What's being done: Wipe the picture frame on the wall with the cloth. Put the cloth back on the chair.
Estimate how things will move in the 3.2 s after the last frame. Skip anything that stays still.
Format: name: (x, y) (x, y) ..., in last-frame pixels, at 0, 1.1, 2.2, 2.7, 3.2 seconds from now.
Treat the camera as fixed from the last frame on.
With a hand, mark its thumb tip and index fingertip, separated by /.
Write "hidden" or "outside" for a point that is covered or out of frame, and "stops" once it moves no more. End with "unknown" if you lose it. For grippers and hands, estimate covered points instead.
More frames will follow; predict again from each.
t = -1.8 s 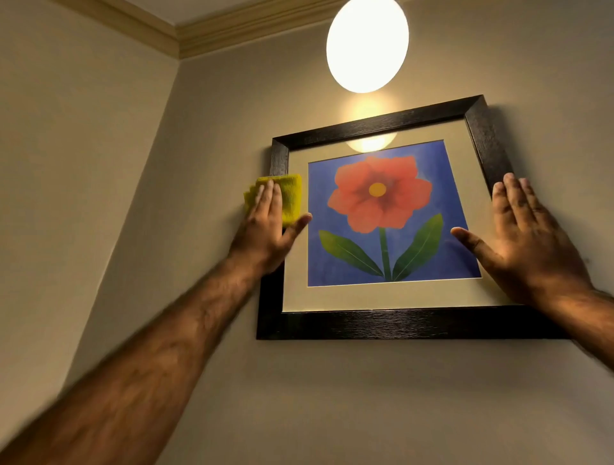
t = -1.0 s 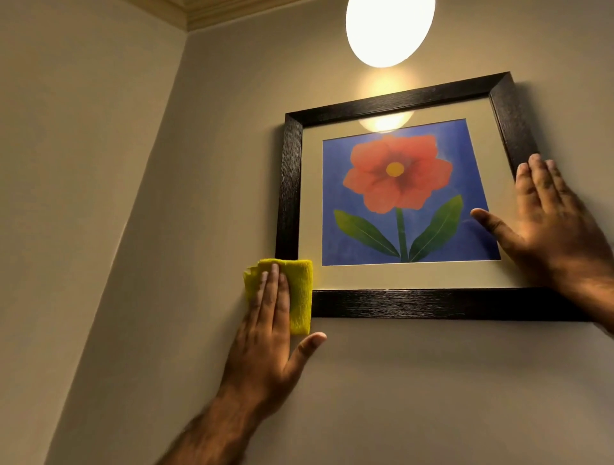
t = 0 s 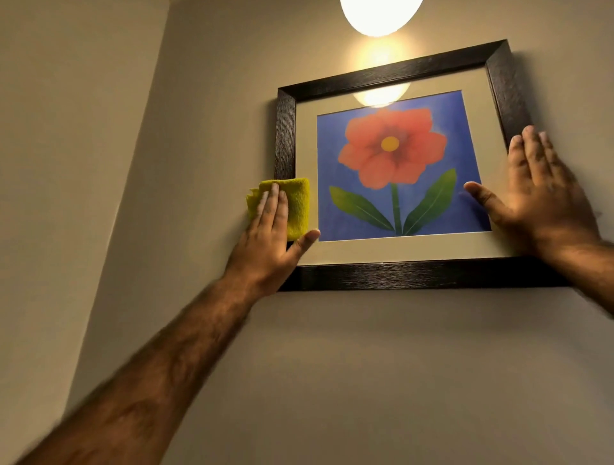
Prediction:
yellow cloth: (282, 208) (277, 218) outside hidden hidden
left hand: (314, 231)/(280, 192) (265, 206)/(256, 203) outside unknown
right hand: (474, 182)/(525, 137) (468, 183)/(516, 136) outside unknown

